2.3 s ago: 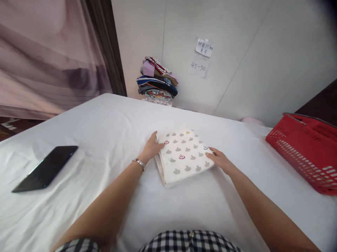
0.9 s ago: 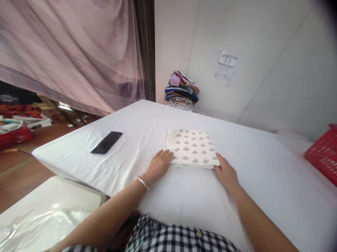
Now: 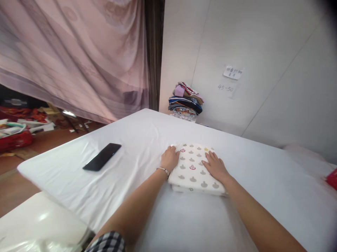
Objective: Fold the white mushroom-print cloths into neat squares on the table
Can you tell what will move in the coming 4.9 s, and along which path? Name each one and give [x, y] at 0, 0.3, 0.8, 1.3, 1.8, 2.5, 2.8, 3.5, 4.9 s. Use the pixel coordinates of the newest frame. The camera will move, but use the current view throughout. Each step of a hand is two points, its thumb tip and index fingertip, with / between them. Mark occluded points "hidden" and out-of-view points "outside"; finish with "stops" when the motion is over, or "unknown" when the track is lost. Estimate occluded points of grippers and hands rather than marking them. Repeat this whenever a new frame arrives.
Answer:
left hand: [179, 151]/[176, 150] [177, 151]/[176, 151] [174, 151]/[174, 151] [173, 151]/[174, 152] [173, 151]/[173, 151] [174, 151]/[174, 153] [174, 151]/[174, 153] [177, 147]/[174, 146] [179, 176]/[173, 167]
right hand: [203, 161]/[204, 154] [214, 151]/[214, 150] [210, 145]/[208, 151] [209, 149]/[211, 150] [210, 151]/[212, 152] [209, 148]/[211, 153] [205, 148]/[207, 142] [186, 167]/[184, 156] [201, 196]/[192, 182]

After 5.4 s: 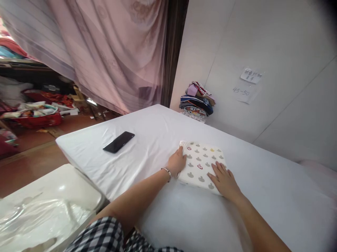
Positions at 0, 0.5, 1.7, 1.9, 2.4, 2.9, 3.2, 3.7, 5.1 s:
white mushroom-print cloth: [203, 166] [203, 166] [205, 165] [204, 165] [206, 169] [205, 171] [204, 172] [208, 176] [205, 180]
left hand: [185, 155]/[182, 148] [197, 151]/[191, 143] [198, 161]/[196, 152] [198, 170]/[195, 159] [187, 161]/[181, 151] [187, 159]/[183, 157] [186, 160]/[182, 156] [190, 165]/[186, 154] [189, 161]/[195, 168]
right hand: [211, 174]/[212, 164] [210, 173]/[212, 165] [236, 182]/[235, 177] [234, 179]/[231, 176] [233, 183]/[225, 180] [230, 177]/[221, 178] [228, 180]/[224, 173] [229, 181]/[227, 171] [192, 169]/[196, 157]

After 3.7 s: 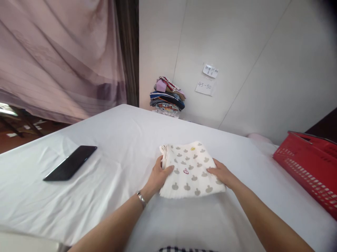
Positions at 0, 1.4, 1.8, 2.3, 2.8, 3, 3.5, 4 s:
white mushroom-print cloth: [190, 170] [188, 176] [188, 177] [182, 179] [181, 179] [180, 179] [178, 178] [175, 179]
left hand: [172, 166]/[165, 155] [170, 162]/[177, 167] [170, 161]/[173, 169] [166, 160]/[164, 167] [164, 161]/[163, 166] [161, 159]/[160, 164] [163, 159]/[163, 165] [153, 165]/[150, 170]
right hand: [208, 169]/[205, 160] [174, 170]/[177, 156] [173, 165]/[172, 152] [177, 165]/[173, 149] [174, 166]/[170, 149] [173, 166]/[170, 149] [167, 168]/[164, 150] [164, 163]/[167, 150]

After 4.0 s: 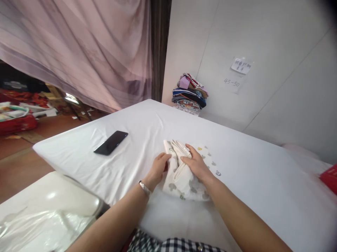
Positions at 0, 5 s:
white mushroom-print cloth: [191, 173] [203, 177]
right hand: [182, 156]/[186, 144] [261, 165]/[260, 165]

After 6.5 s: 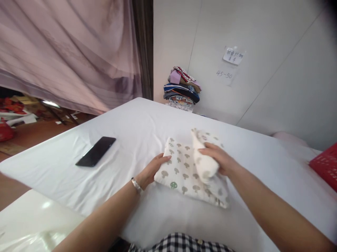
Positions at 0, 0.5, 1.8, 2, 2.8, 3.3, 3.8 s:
white mushroom-print cloth: [196, 168] [187, 171] [187, 170] [187, 168] [184, 165] [184, 170] [186, 167]
left hand: [172, 157]/[174, 156] [168, 157]/[168, 158] [162, 160]/[163, 154] [161, 161]/[163, 153] stops
right hand: [199, 151]/[198, 150] [168, 154]/[171, 153] [205, 145]/[202, 143] [205, 140]/[203, 143] [190, 180]/[188, 163] [169, 153]/[170, 141] [165, 189]/[162, 176]

